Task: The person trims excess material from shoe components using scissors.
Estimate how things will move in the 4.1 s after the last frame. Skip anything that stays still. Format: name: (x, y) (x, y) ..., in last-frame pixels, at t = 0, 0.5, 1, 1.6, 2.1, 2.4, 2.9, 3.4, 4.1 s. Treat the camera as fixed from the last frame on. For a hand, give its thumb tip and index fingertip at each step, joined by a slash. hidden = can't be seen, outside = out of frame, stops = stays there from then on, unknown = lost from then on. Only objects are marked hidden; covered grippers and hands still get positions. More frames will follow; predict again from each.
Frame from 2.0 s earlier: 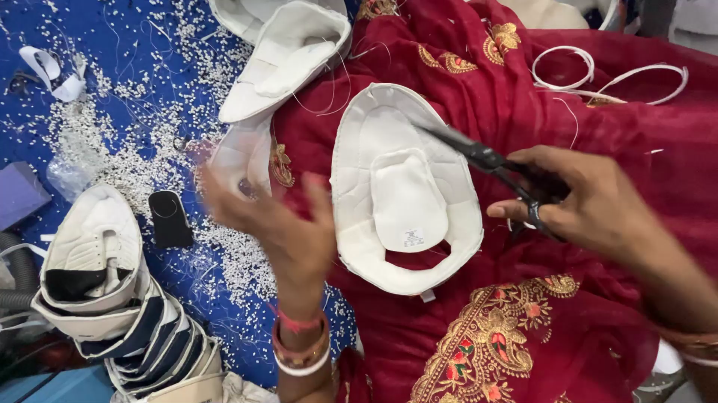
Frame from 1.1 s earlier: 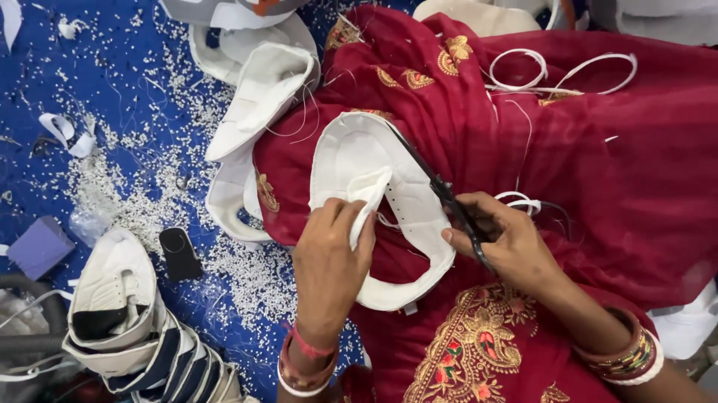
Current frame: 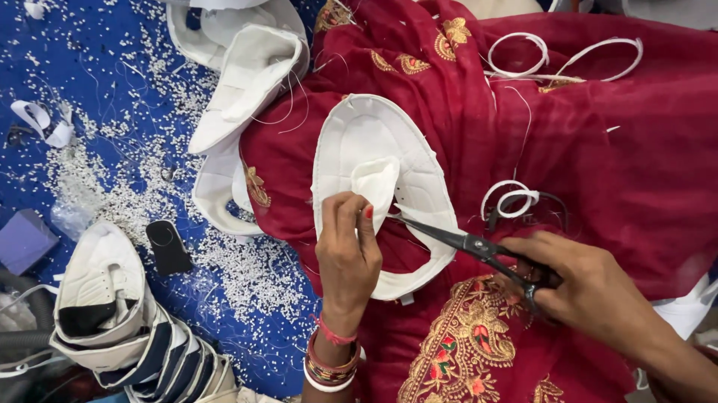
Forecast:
black-handled scissors: (476, 245) (458, 245) (498, 219) (468, 237) (457, 232) (475, 218) (528, 188) (459, 173) (503, 187)
left hand: (367, 207)/(364, 202) (370, 215)/(368, 200) (272, 211)/(222, 209) (380, 246)/(357, 246) (376, 249)/(358, 250) (397, 249)/(385, 238) (419, 177)/(409, 146) (392, 116)/(387, 116) (335, 202)/(306, 182)
right hand: (527, 289)/(500, 245) (519, 281)/(482, 238) (515, 267)/(518, 219) (533, 278)/(500, 225) (527, 265)/(489, 224) (528, 258)/(510, 210) (534, 235)/(551, 190) (508, 197)/(488, 160) (494, 223)/(508, 195)

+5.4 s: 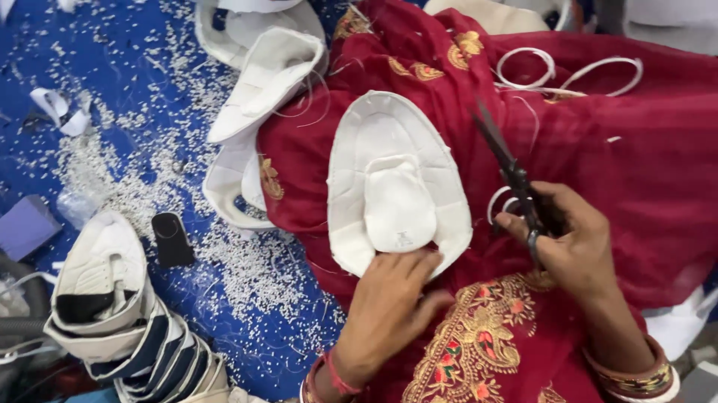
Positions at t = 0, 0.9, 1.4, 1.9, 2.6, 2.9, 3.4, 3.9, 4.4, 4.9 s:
black-handled scissors: (517, 179) (451, 251) (487, 230) (470, 228) (490, 148) (473, 160) (539, 140) (506, 174) (472, 224) (472, 235)
white and grey shoe upper: (398, 186) (289, 226) (324, 260) (349, 284) (377, 214) (390, 183) (414, 195) (450, 186) (431, 180) (426, 182)
left hand: (456, 304)/(432, 241) (404, 260)/(387, 254) unknown
right hand: (507, 221)/(520, 191) (502, 291)/(456, 226) (485, 280)/(496, 221) (470, 270)/(488, 219) (481, 209)/(489, 155) (470, 215)/(476, 181) (513, 198)/(515, 160) (480, 225)/(481, 198) (455, 274)/(475, 211) (470, 281)/(476, 237)

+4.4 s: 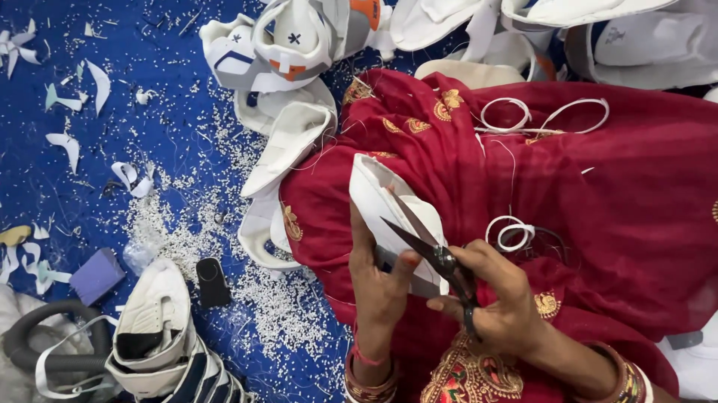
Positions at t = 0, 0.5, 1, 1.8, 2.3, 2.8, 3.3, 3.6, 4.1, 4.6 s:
black-handled scissors: (444, 261) (450, 271) (457, 286) (472, 224) (499, 223) (468, 240) (537, 122) (517, 136) (509, 161) (514, 164)
white and grey shoe upper: (397, 224) (399, 226) (401, 232) (400, 230) (351, 220) (340, 230) (391, 160) (394, 178) (405, 186) (416, 189)
left hand: (413, 252)/(367, 187) (432, 263)/(372, 194) (435, 277)/(363, 204) (383, 234)/(364, 194) (303, 217)/(324, 197) (291, 232)/(311, 210) (353, 212)/(333, 178) (378, 245)/(352, 197) (395, 248)/(347, 201) (388, 241)/(362, 202)
right hand: (433, 306)/(445, 249) (453, 314)/(453, 273) (458, 323)/(457, 281) (463, 281)/(464, 235) (483, 254)/(485, 224) (460, 270)/(465, 231) (502, 178)/(505, 156) (501, 190)/(492, 169) (476, 227)/(491, 185) (486, 223)/(495, 188)

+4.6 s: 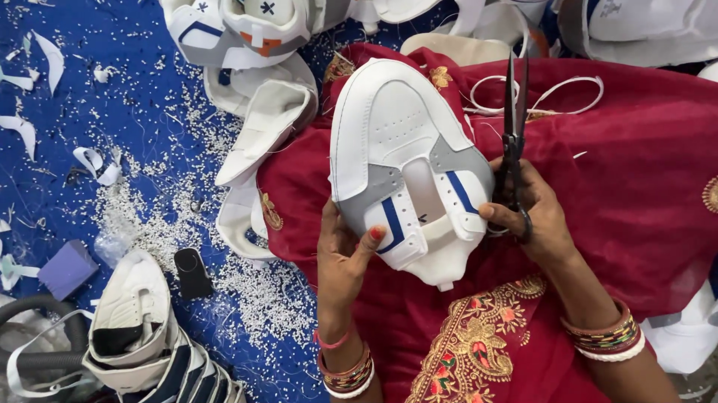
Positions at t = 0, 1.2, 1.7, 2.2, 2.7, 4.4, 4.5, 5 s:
black-handled scissors: (512, 146) (509, 121) (499, 146) (500, 156) (514, 156) (686, 162) (645, 174) (469, 224)
white and grey shoe upper: (409, 174) (410, 184) (389, 194) (387, 188) (381, 181) hidden hidden hidden
white and grey shoe upper: (240, 222) (240, 222) (240, 222) (240, 222) (240, 222) (271, 139) (347, 183) (376, 219)
left hand: (380, 229)/(352, 188) (328, 199)/(340, 175) (323, 210)/(321, 170) (328, 216)/(319, 170) (329, 232)/(307, 180) (319, 218)/(233, 179) (411, 285)/(408, 246) (360, 233)/(365, 203)
right hand: (482, 208)/(491, 171) (498, 162)/(479, 156) (474, 206)/(479, 179) (474, 221)/(481, 188) (486, 216)/(492, 183) (714, 144)/(698, 145) (685, 149)/(690, 129) (488, 252)/(478, 212)

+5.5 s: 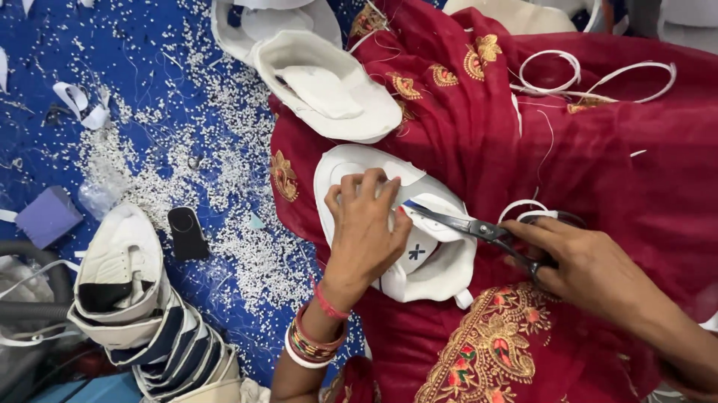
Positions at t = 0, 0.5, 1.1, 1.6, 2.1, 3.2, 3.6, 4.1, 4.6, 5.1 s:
black-handled scissors: (485, 229) (463, 212) (458, 214) (479, 206) (473, 230) (445, 223) (437, 218) (571, 180) (658, 158) (603, 122)
white and grey shoe upper: (398, 224) (401, 222) (389, 217) (392, 243) (402, 223) (387, 222) (387, 222) (453, 216) (508, 113) (463, 141)
left hand: (398, 210)/(394, 184) (330, 190)/(381, 187) (301, 240)/(293, 223) (419, 342)/(390, 305) (370, 202)/(367, 176) (252, 191)/(247, 183) (287, 215)/(264, 198) (441, 294)/(433, 267) (477, 187)/(472, 112) (437, 220)/(412, 155)
right hand: (537, 270)/(503, 218) (525, 244)/(481, 190) (455, 255)/(478, 200) (473, 246)/(473, 213) (526, 262)/(497, 216) (501, 256)/(466, 208) (495, 254)/(463, 210) (548, 228)/(557, 195) (615, 217)/(605, 188) (626, 172)/(569, 187)

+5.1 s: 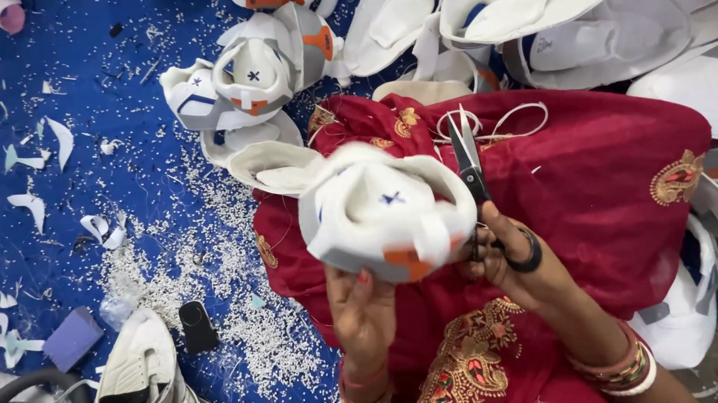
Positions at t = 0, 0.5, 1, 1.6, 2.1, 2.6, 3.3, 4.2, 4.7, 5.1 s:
black-handled scissors: (472, 179) (488, 184) (482, 188) (486, 190) (486, 195) (490, 195) (492, 195) (539, 190) hidden hidden
white and grey shoe upper: (387, 213) (399, 209) (401, 219) (408, 219) (415, 219) (410, 220) (413, 221) (510, 265) hidden hidden
white and grey shoe upper: (275, 169) (275, 169) (275, 169) (275, 169) (275, 169) (275, 169) (275, 169) (275, 169) (288, 172) (357, 247)
left hand: (360, 278)/(338, 233) (357, 291)/(346, 244) (380, 294)/(356, 251) (387, 295)/(358, 252) (391, 294)/(365, 255) (387, 289)/(361, 251) (388, 292)/(347, 246) (360, 262)/(359, 239) (251, 194)/(246, 175) (303, 260)/(299, 247)
right hand: (499, 211)/(471, 230) (471, 247)/(472, 206) (469, 248)/(474, 206) (474, 248)/(479, 207) (475, 249)/(478, 210) (471, 253)/(483, 213) (477, 254)/(485, 211) (544, 250)/(538, 224) unknown

